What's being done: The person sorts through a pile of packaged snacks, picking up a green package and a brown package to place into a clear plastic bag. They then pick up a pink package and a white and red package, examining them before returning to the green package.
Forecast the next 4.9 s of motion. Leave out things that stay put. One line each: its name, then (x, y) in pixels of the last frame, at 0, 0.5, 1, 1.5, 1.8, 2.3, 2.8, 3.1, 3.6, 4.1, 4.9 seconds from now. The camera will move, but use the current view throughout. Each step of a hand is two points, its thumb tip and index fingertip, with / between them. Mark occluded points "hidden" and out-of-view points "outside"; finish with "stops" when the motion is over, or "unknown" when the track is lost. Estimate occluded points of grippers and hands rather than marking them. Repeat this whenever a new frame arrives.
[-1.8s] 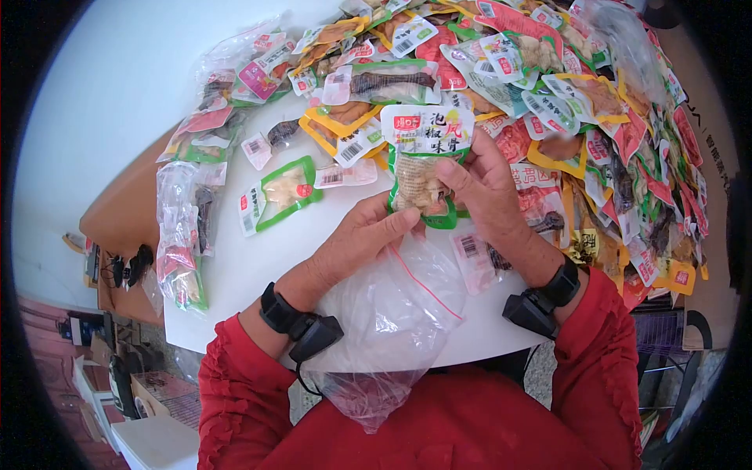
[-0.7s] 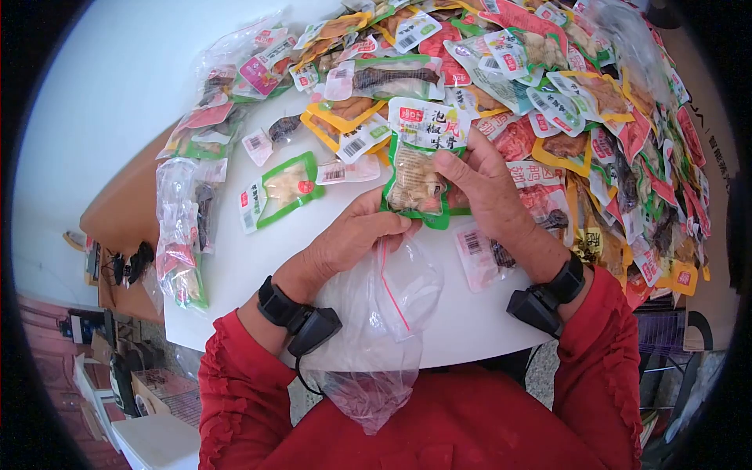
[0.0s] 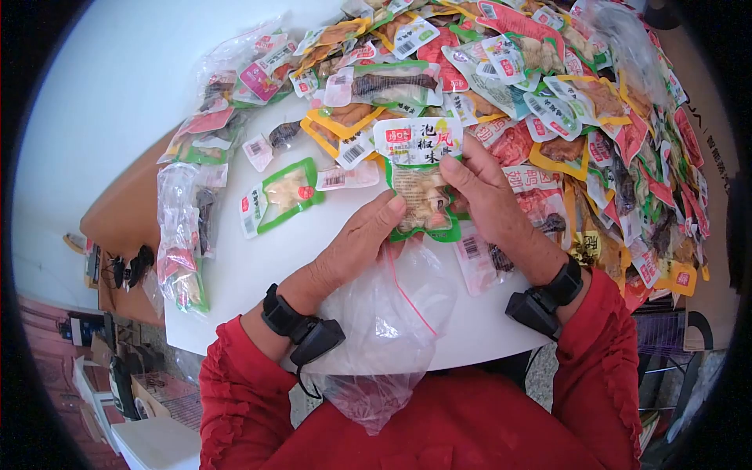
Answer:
green and white snack package: (419, 179) (415, 185) (414, 184) (410, 169) (405, 169) (407, 175) (414, 170) (417, 171) (416, 188) stops
clear plastic zip bag: (378, 328) (379, 330) (375, 329) (359, 340) (357, 336) (376, 333) (388, 333) stops
left hand: (402, 197)/(428, 202) (423, 227)/(424, 197) (421, 226)/(425, 196) (392, 200)/(410, 182) (381, 195)/(406, 184) (411, 225)/(425, 216) (426, 228)/(423, 187) (426, 224)/(426, 183) (400, 200)/(409, 229) (383, 192)/(399, 213) (418, 216)/(423, 193)
right hand: (444, 156)/(429, 140) (439, 167)/(428, 158) (440, 164)/(427, 156) (450, 160)/(430, 147) (422, 202)/(413, 135) (415, 218)/(414, 135) (418, 199)/(435, 161) (442, 165)/(444, 128) (432, 178)/(448, 188) (444, 165)/(444, 181) (442, 163)/(441, 180)

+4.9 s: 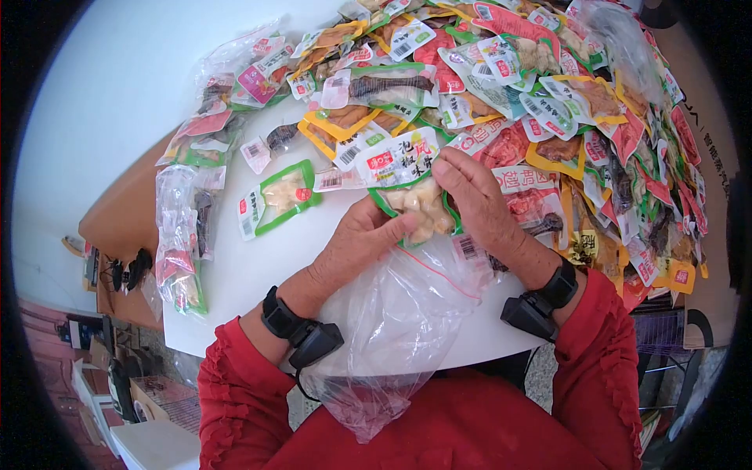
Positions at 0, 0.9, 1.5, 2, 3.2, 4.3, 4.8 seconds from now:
green and white snack package: (409, 187) (401, 163) (405, 163) (408, 160) (409, 181) stops
left hand: (415, 217)/(420, 193) (413, 210)/(411, 178) (414, 213)/(408, 174) (408, 207)/(410, 193) (403, 200)/(417, 194) stops
right hand: (438, 163)/(437, 181) (428, 172)/(419, 165) (437, 168)/(425, 165) (437, 163)/(429, 165) (434, 165)/(442, 182) stops

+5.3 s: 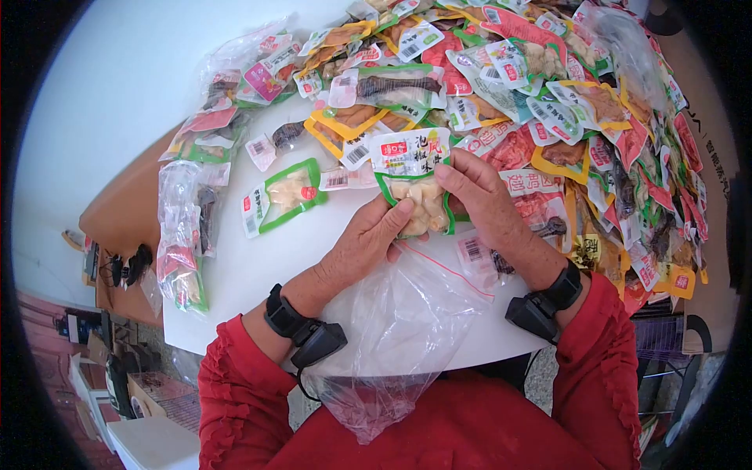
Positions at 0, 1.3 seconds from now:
green and white snack package: (414, 183) (402, 166)
left hand: (410, 197)/(425, 197) (404, 196)/(398, 175)
right hand: (439, 168)/(444, 186) (436, 170)/(437, 164)

